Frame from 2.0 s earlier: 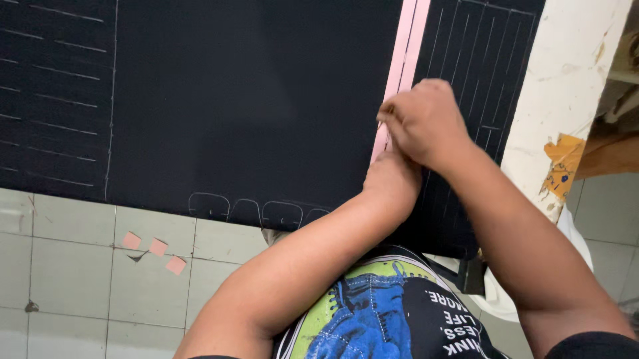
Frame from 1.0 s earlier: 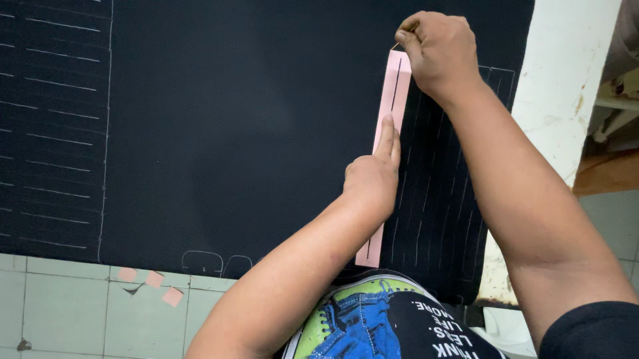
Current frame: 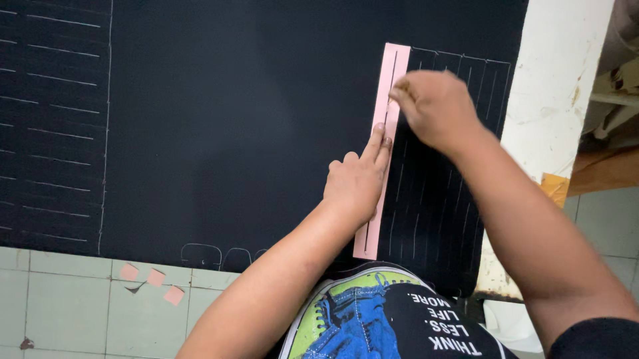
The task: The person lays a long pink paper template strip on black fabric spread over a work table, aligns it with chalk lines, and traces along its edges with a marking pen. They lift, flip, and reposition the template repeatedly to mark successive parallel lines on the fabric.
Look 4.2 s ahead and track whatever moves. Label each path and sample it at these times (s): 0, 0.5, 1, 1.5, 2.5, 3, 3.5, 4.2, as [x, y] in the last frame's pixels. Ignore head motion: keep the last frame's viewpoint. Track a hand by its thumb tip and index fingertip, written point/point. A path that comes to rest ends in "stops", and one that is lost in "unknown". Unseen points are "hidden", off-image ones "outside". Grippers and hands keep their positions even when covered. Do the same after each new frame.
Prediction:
thin yellow marking pen: [397, 93] [391, 100] [388, 124] [389, 124] hidden hidden hidden [380, 150]
left hand: [364, 201]/[385, 137] [366, 199]/[370, 171] [368, 199]/[369, 169] [370, 194]/[370, 166] [366, 185]/[373, 156] unknown
right hand: [397, 86]/[400, 87] [395, 98]/[391, 97] [386, 125]/[386, 127] [391, 123]/[389, 125] [383, 143]/[386, 137] unknown

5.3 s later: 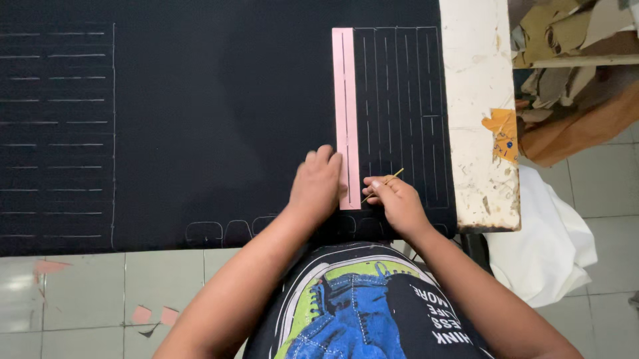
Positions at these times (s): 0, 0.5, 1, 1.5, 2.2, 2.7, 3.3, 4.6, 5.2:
pink paper template strip: [346, 120] [346, 120] [327, 114] [327, 123] [327, 117] [327, 116] [332, 121] stops
thin yellow marking pen: [383, 184] [374, 185] [395, 172] [380, 167] [347, 170] [347, 171] [352, 176] [329, 202] [342, 142]
left hand: [342, 190]/[338, 164] [338, 180]/[328, 165] [321, 178]/[314, 157] [325, 177]/[315, 150] [327, 178]/[317, 149] [320, 186]/[323, 154] [323, 190]/[325, 156] [328, 189]/[333, 159] [353, 181]/[344, 162]
right hand: [375, 182]/[366, 183] [368, 182]/[357, 189] [389, 170]/[378, 166] [377, 170]/[366, 161] [342, 189]/[340, 156] [342, 192]/[340, 157] [356, 180]/[352, 179] [325, 201]/[328, 200] [342, 148]/[341, 144]

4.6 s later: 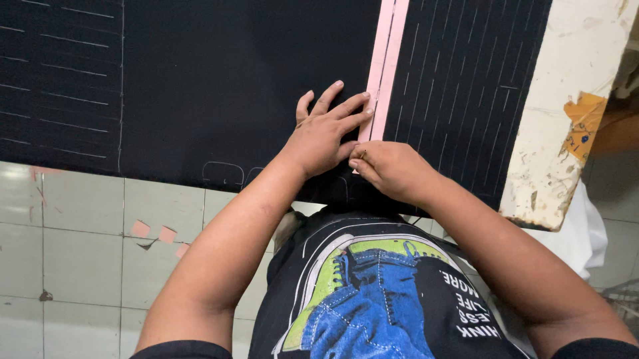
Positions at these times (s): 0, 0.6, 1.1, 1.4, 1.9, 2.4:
thin yellow marking pen: [355, 166] [393, 99] [360, 143] [376, 60] outside outside
left hand: [356, 149]/[369, 115] [385, 145]/[379, 120] [404, 173]/[404, 160] [393, 130]/[385, 95] [365, 148]/[383, 56] [362, 157]/[384, 60]
right hand: [353, 164]/[354, 163] [392, 107]/[390, 102] [361, 138]/[360, 137] [373, 54]/[376, 57] outside outside

